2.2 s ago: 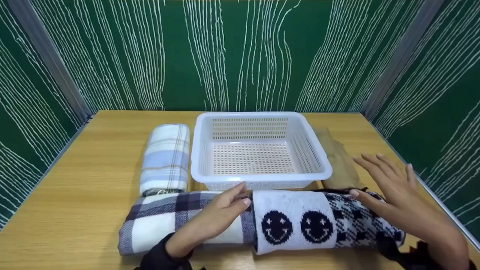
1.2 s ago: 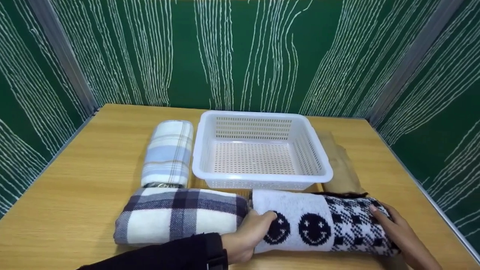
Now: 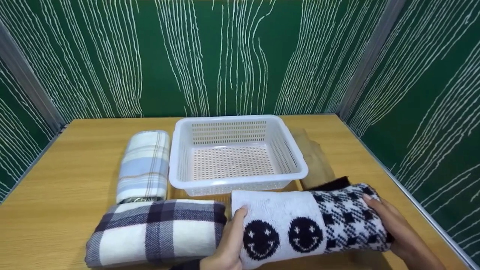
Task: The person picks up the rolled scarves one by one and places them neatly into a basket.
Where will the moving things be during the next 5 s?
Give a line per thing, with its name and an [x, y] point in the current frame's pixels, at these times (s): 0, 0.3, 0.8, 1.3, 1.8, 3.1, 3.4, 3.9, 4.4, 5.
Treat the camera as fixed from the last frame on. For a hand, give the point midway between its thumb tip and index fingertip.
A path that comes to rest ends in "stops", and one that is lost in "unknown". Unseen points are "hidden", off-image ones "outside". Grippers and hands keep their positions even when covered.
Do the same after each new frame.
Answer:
black and white smiley houndstooth scarf: [313, 225] [310, 205] [262, 139] [238, 107] [232, 114] [230, 132] [229, 138] [228, 140] stops
left hand: [251, 205] [242, 182] [202, 120] [191, 93] [192, 101] [196, 126] [195, 126] [194, 131] [193, 126] [197, 141]
right hand: [376, 193] [384, 168] [344, 109] [305, 82] [291, 92] [285, 115] [281, 120] [280, 127] [283, 120] [278, 121]

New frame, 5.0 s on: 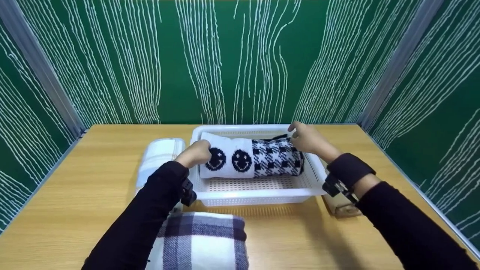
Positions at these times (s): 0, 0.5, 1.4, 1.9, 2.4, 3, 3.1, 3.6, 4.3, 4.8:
black and white smiley houndstooth scarf: [251, 157] [252, 146] stops
purple and white plaid scarf: [180, 241] [180, 241] [177, 245] [178, 244] [187, 249] [215, 248] [224, 245] [252, 193] [259, 153] [259, 164]
left hand: [216, 153] [196, 151] [136, 226] [143, 227] [150, 234] [170, 230] [175, 225] [197, 176] [217, 141] [222, 154]
right hand: [301, 134] [296, 170] [267, 242] [248, 233] [251, 235] [286, 235] [296, 232] [329, 182] [320, 141] [314, 153]

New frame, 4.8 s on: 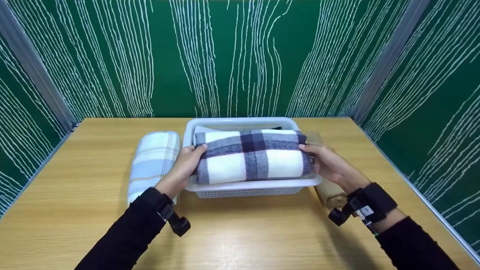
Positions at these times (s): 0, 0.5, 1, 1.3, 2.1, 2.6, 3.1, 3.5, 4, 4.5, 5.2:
purple and white plaid scarf: [253, 156] [252, 160] [252, 162] [252, 163] stops
light blue and white plaid scarf: [154, 167] [154, 167] [154, 167] [154, 167] [154, 167] [154, 167] [154, 167] [158, 172] [158, 170] [151, 182] [143, 206]
left hand: [216, 146] [210, 144] [221, 146] [222, 149] [227, 158] [228, 161] [195, 141] [166, 153] [178, 163] [172, 179] [160, 208]
right hand: [306, 145] [305, 142] [301, 145] [295, 149] [292, 159] [293, 161] [305, 147] [313, 143] stops

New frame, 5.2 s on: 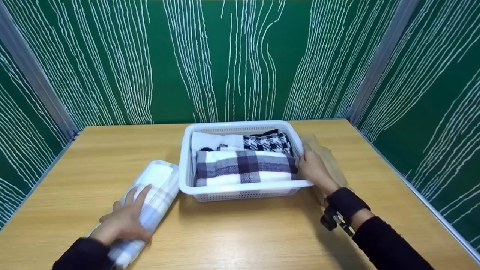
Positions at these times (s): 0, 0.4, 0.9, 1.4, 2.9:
light blue and white plaid scarf: [143, 208] [140, 220] [146, 239] [177, 244] [251, 224]
left hand: [160, 211] [158, 230] [170, 246] [198, 252] [273, 238]

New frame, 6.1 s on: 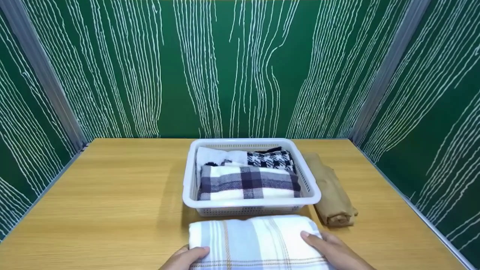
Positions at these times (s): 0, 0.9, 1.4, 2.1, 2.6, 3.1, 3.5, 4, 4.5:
light blue and white plaid scarf: [259, 245] [264, 150] [258, 131] [248, 139] [247, 148] stops
left hand: [222, 248] [218, 141] [220, 124] [219, 134] [223, 144] [221, 148] [212, 152] [203, 171] [202, 170]
right hand: [315, 229] [316, 138] [303, 120] [291, 124] [289, 133] [285, 138] [316, 134] [337, 174] [327, 184]

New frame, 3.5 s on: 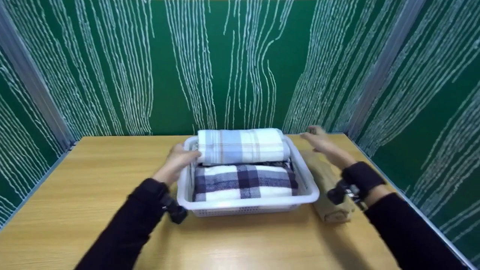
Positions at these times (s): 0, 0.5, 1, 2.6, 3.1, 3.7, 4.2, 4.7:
tan rolled scarf: [326, 187] [331, 195] [329, 193] [351, 241] [350, 247] [344, 253] [328, 266] outside
left hand: [208, 150] [199, 171] stops
right hand: [315, 131] [335, 171] [326, 180] [348, 216] [355, 232] [358, 245] [346, 254] [315, 260]

